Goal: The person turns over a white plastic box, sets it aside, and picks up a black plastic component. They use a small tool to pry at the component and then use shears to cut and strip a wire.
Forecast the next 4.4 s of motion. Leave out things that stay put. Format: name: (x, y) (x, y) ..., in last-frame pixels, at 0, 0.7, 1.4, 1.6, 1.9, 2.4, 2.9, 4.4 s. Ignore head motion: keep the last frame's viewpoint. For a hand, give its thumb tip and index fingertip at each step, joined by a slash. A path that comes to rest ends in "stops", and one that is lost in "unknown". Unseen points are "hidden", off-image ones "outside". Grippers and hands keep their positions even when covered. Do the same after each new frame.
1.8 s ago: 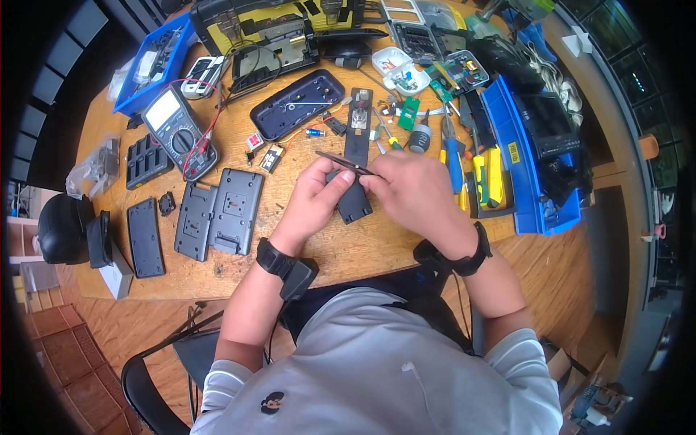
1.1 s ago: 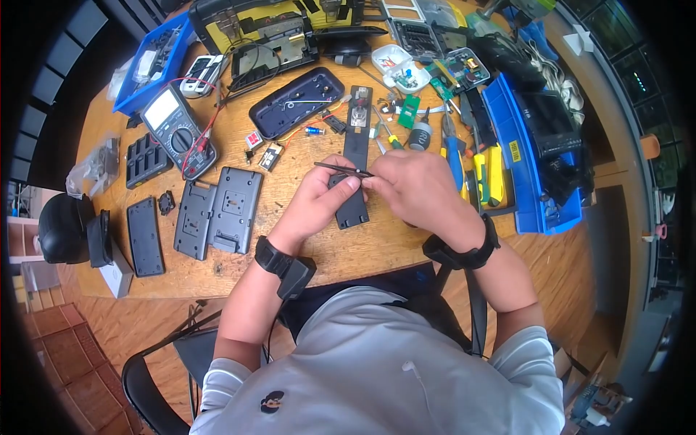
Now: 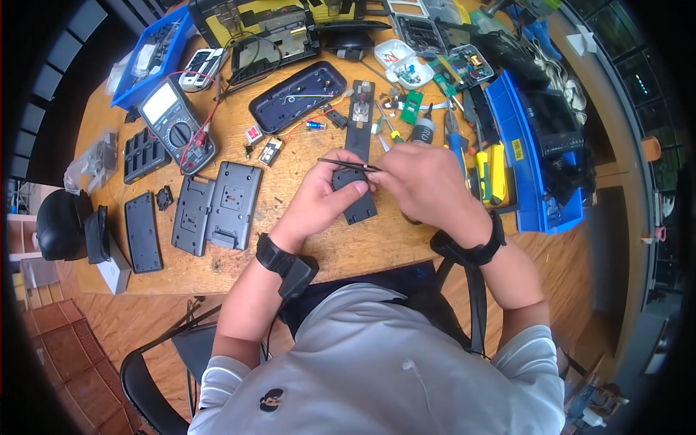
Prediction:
small black plastic component: (355, 196) (350, 208) (352, 214) (356, 222) (363, 225) (355, 208) (351, 191) (346, 193)
black tweezers: (351, 164) (357, 192) (359, 205) (364, 218) (372, 212) (371, 179) (355, 154) (348, 149)
silver screwdriver bit: (365, 169) (368, 191) (373, 200) (378, 208) hidden hidden hidden hidden
left hand: (365, 188)/(365, 165) (367, 210)/(366, 184) (368, 225)/(370, 193) (370, 236)/(376, 203) (372, 219)/(381, 203) (365, 185)/(371, 189) (344, 164)/(349, 162) (339, 163)/(342, 159)
right hand: (378, 180)/(390, 175) (384, 195)/(391, 188) (393, 199)/(388, 190) (399, 200)/(392, 195) (402, 201)/(402, 192) (388, 192)/(388, 181) (369, 177)/(375, 167) (349, 179)/(365, 181)

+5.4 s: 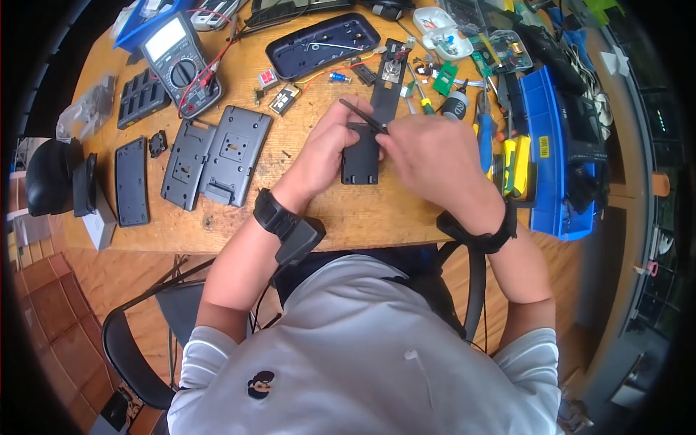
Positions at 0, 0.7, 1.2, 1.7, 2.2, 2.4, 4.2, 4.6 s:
small black plastic component: (360, 156) (373, 185) (359, 198) (356, 193) (354, 173) (353, 168) (354, 159) (356, 159)
black tweezers: (365, 116) hidden hidden (387, 163) (442, 98) (454, 127) (449, 119) (449, 119)
silver screwdriver bit: hidden (399, 166) (395, 159) (391, 152) (387, 145) (397, 122) hidden hidden
left hand: (352, 135)/(372, 112) (363, 149)/(398, 146) (376, 164)/(406, 171) (388, 166)/(403, 167) (380, 142)/(386, 149) (380, 137)/(384, 139) (376, 129)/(379, 133) (377, 130)/(381, 134)
right hand: (384, 142)/(402, 144) (422, 167)/(424, 161) (414, 184)/(421, 179) (426, 167)/(431, 155) (428, 137)/(443, 150) (449, 136)/(464, 152) (466, 2)/(468, 1) (464, 6)/(465, 5)

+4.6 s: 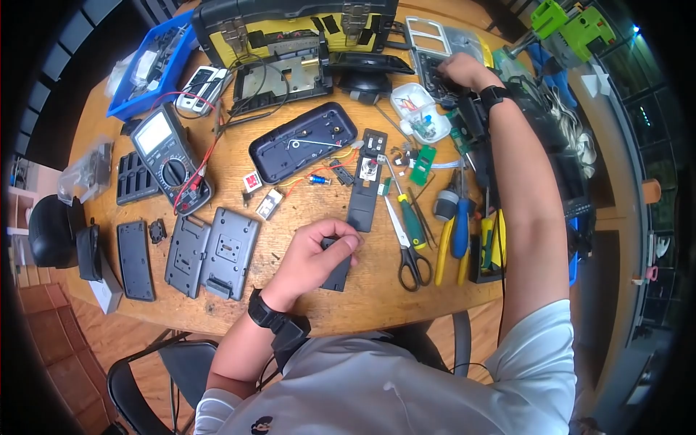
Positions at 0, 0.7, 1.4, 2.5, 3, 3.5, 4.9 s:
small black plastic component: (336, 269) (336, 269) (336, 269) (337, 269) (336, 270) (335, 269) (340, 244)
left hand: (354, 241)/(358, 243) (354, 241)/(358, 243) (353, 240)/(357, 242) (354, 242)/(358, 243) (354, 241)/(358, 243) (352, 243)/(356, 239) (330, 231)/(332, 201)
right hand: (443, 73)/(443, 69) (449, 71)/(443, 67) (448, 75)/(446, 73) (463, 81)/(461, 75) (454, 79)/(452, 75) (469, 70)/(469, 67) (467, 125)/(464, 123)

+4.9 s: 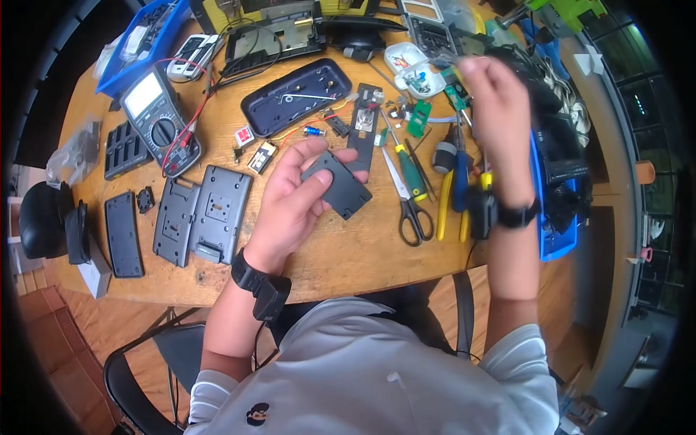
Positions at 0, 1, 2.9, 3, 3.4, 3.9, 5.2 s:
thin metal screwdriver bit: hidden hidden (423, 34) (424, 35) (441, 21) hidden hidden
left hand: (327, 170)/(329, 141) (340, 176)/(343, 152) (339, 179)/(343, 153) stops
right hand: (465, 65)/(460, 66) (460, 50)/(455, 47) (435, 43)/(441, 35) (433, 43)/(440, 36) (458, 31)/(459, 29) (454, 57)/(456, 58) (440, 53)/(447, 54)

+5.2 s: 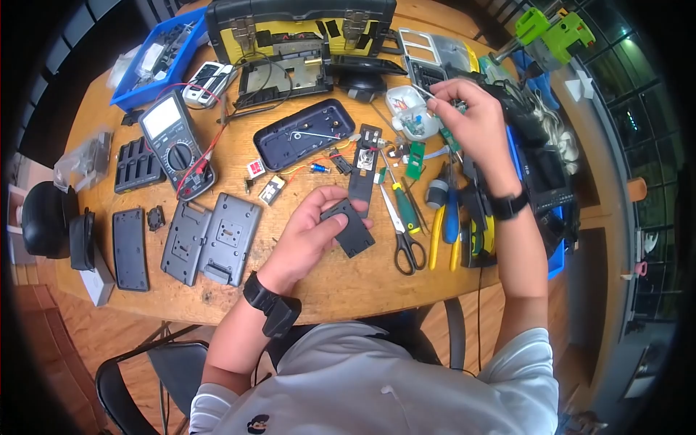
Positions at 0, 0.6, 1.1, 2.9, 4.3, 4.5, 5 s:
thin metal screwdriver bit: hidden hidden hidden (440, 80) (443, 99) (445, 109) (420, 133)
right hand: (435, 102)/(442, 102) (457, 98)/(458, 96) (456, 96)/(457, 93) (452, 82)/(450, 75) (449, 85)/(443, 70) (453, 106)/(444, 78) (444, 132)/(436, 99)

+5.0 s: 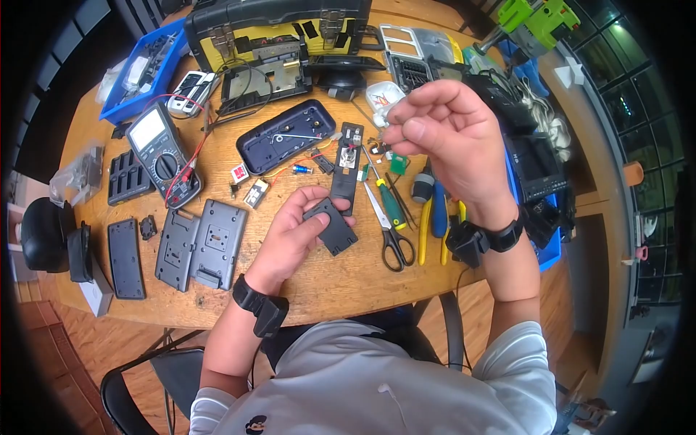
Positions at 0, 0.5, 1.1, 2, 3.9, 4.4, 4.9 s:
thin metal screwdriver bit: hidden hidden hidden (426, 80) (405, 70) (419, 95) hidden
right hand: (413, 123)/(402, 90) (427, 81)/(424, 74) (438, 87)/(440, 83) (434, 91)/(430, 83) (419, 75)/(418, 70) (435, 98)/(430, 101) (440, 62)/(445, 62)

